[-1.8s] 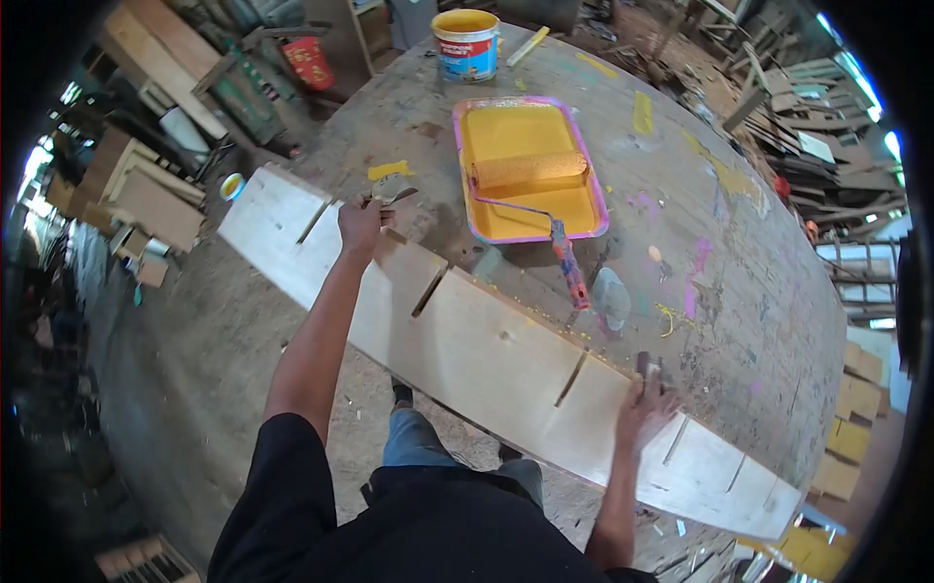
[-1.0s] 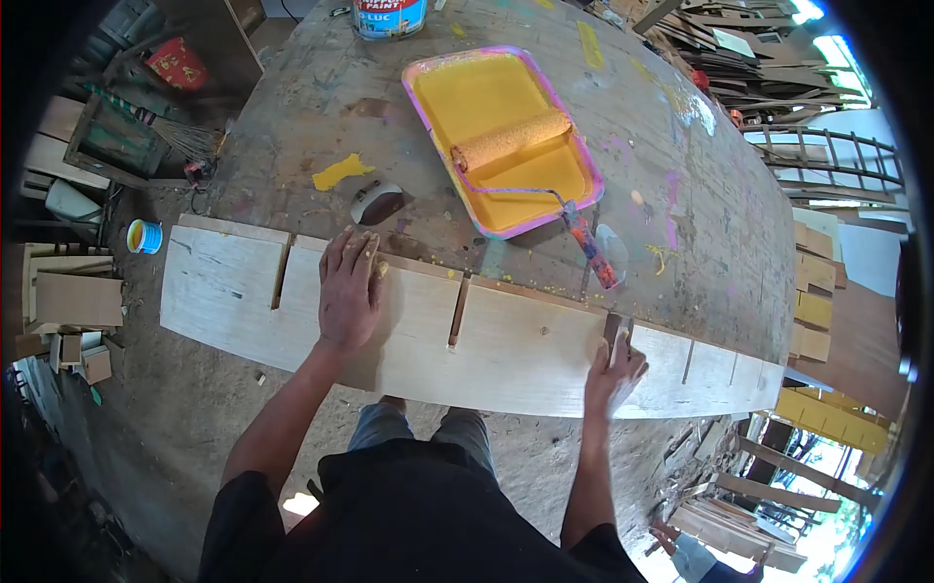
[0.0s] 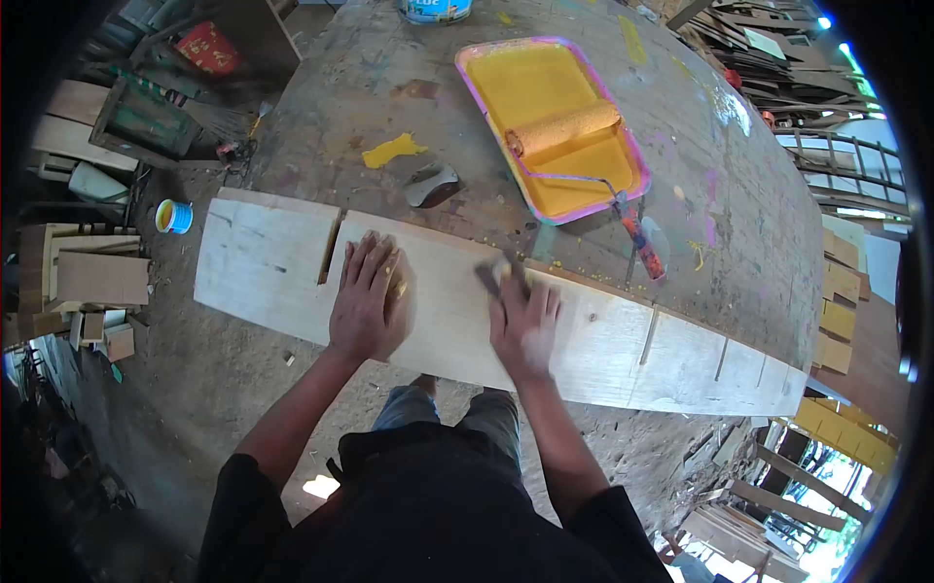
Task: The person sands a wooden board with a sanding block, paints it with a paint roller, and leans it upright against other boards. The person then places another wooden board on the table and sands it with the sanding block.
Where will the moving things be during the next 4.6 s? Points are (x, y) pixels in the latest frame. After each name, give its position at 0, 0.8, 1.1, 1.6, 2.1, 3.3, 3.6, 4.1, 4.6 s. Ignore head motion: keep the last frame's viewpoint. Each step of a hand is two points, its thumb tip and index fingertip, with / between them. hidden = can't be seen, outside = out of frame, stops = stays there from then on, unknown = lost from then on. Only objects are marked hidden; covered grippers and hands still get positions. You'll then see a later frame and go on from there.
dark brown sanding block: (502, 277) (506, 261) (543, 286) (281, 263) (273, 275) (219, 228) (199, 212) (182, 285) (201, 251)
left hand: (396, 290)/(396, 248) (398, 292)/(398, 256) (391, 295)/(385, 258) (228, 281)/(214, 228) (221, 275)/(195, 218) (194, 252)/(206, 228) (171, 233)/(205, 225) (160, 291)/(182, 275) (166, 298)/(191, 283)
right hand: (498, 321)/(506, 293) (500, 308)/(510, 281) (525, 328)/(538, 302) (294, 299)/(298, 267) (276, 307)/(274, 276) (223, 258)/(217, 238) (205, 237)/(199, 218) (191, 279)/(185, 269) (209, 263)/(207, 249)

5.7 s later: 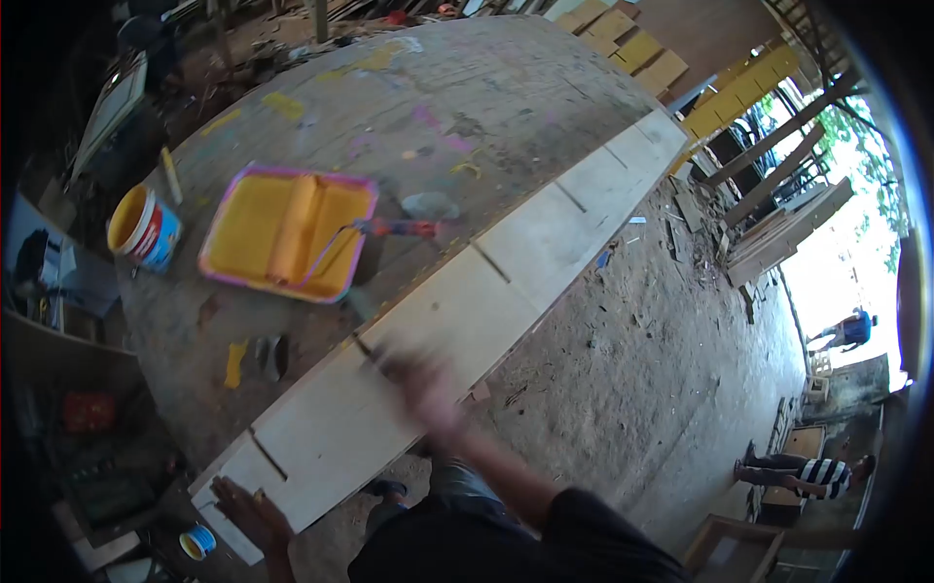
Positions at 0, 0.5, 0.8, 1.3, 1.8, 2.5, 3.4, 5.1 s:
dark brown sanding block: (385, 359) (444, 326) (586, 239) (649, 175) (656, 155) (657, 147) (653, 121) (649, 122)
right hand: (441, 343)/(435, 326) (484, 336)/(480, 314) (582, 258)/(584, 240) (651, 183)/(651, 172) (654, 163)/(653, 157) (662, 159)/(659, 151) (660, 125)/(659, 120) (654, 138)/(651, 131)

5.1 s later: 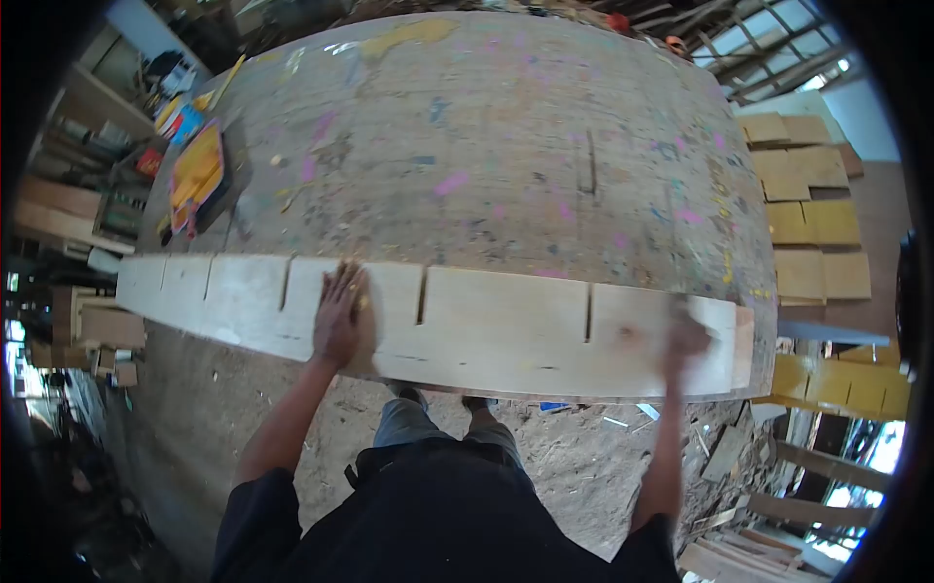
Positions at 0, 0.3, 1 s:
dark brown sanding block: (679, 310) (368, 357) (373, 281)
left hand: (356, 300)/(363, 271) (314, 293)/(312, 264) (211, 325)/(208, 301)
right hand: (657, 340)/(666, 327) (412, 378)/(409, 357) (363, 309)/(362, 296)

